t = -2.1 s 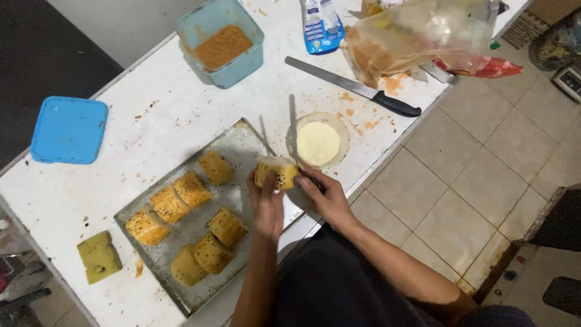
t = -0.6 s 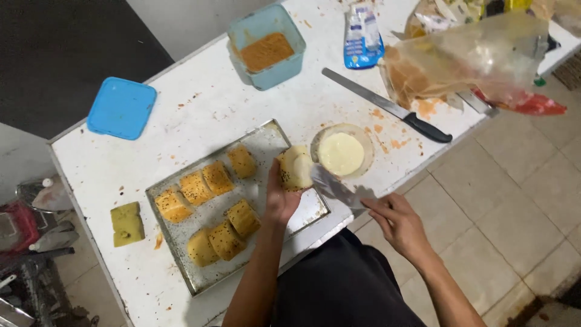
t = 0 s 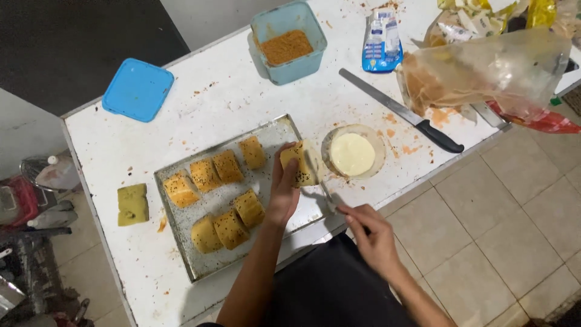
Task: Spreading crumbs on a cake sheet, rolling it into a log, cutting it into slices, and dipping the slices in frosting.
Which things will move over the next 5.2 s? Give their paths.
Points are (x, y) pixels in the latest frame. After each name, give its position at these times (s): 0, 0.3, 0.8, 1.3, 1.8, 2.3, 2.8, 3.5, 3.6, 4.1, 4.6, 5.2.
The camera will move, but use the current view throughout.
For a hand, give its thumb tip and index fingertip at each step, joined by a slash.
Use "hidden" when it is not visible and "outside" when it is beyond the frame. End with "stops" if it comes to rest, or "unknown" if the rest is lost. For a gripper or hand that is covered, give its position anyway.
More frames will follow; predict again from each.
metal offset spatula with black handle: (330, 199) (334, 188) (331, 189) (327, 200) (372, 177) (374, 169) (369, 171) (385, 171) (359, 170) (370, 165) (353, 184) (362, 183)
sesame-topped cake roll slice: (299, 164) (298, 156) (295, 138) (286, 144) (310, 157) stops
sesame-topped cake roll slice: (252, 153) (252, 153) (252, 153) (252, 153) (252, 153) (270, 153) (283, 147) (334, 151) (342, 154) (338, 154) (324, 145) (319, 148)
left hand: (293, 160)/(295, 147) (289, 158)/(291, 145) (284, 155)/(288, 142) (280, 159)/(287, 148) (280, 164)/(265, 147) (278, 170)/(264, 143) (291, 145)/(280, 127) (317, 132)/(334, 129) (326, 136)/(341, 129) (324, 133)/(344, 129) (309, 129)/(326, 123) (301, 131)/(319, 124)
right hand: (347, 220)/(341, 206) (351, 206)/(343, 194) (354, 204)/(345, 194) (350, 214)/(338, 207) (385, 196)/(377, 190) (389, 180)/(385, 182) (381, 183)/(372, 180) (405, 194)/(401, 181) (379, 190)/(375, 179) (388, 187)/(385, 180) (369, 206)/(364, 198) (376, 206)/(373, 199)

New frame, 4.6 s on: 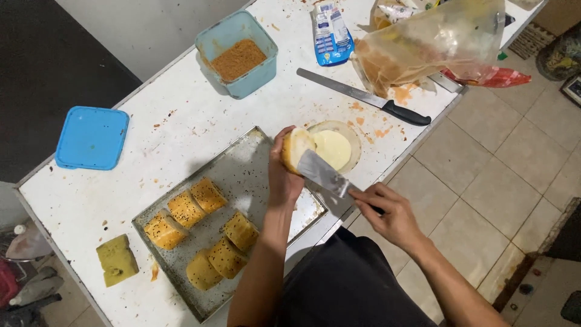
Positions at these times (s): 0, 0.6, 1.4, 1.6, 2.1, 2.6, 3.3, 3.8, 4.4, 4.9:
metal offset spatula with black handle: (335, 183) (344, 180) (336, 178) (340, 169) (332, 163) (361, 159) (351, 162) (346, 171) (337, 178) (333, 171)
sesame-topped cake roll slice: (298, 151) (293, 156) (295, 170) (300, 173) (305, 174) (273, 186) (283, 163) (304, 161) (287, 155) (284, 158)
left hand: (279, 138)/(294, 128) (271, 143)/(287, 131) (278, 154)/(289, 146) (280, 156)/(294, 151) (297, 166)/(294, 162) (288, 198)/(267, 167) (265, 150)/(273, 143) (288, 148)/(297, 137) (271, 152)/(277, 135) (266, 153)/(269, 140)
right hand: (356, 201)/(349, 194) (363, 199)/(358, 194) (353, 201)/(347, 192) (354, 188)/(349, 180) (328, 193)/(325, 187) (378, 160)/(378, 159) (368, 170)/(360, 167) (370, 189)/(360, 180) (360, 201)/(350, 189) (354, 194)/(345, 186)

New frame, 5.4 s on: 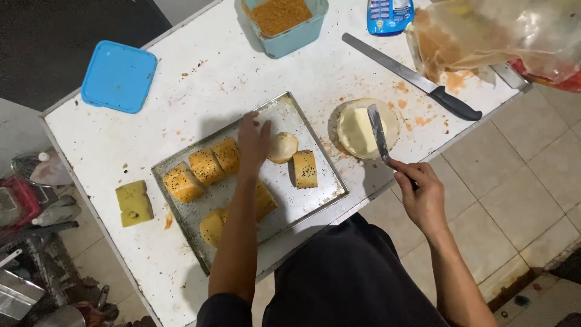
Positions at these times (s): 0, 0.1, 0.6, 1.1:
metal offset spatula with black handle: (382, 148) (385, 148) (373, 156) (328, 132)
sesame-topped cake roll slice: (282, 147) (282, 147) (263, 130) (270, 125)
left hand: (268, 119)/(257, 113) (276, 134)/(269, 112) (275, 135)/(261, 113) (281, 130)/(267, 107)
right hand: (397, 172)/(392, 162) (400, 173)/(395, 162) (390, 172)/(380, 171) (339, 127)/(336, 127)

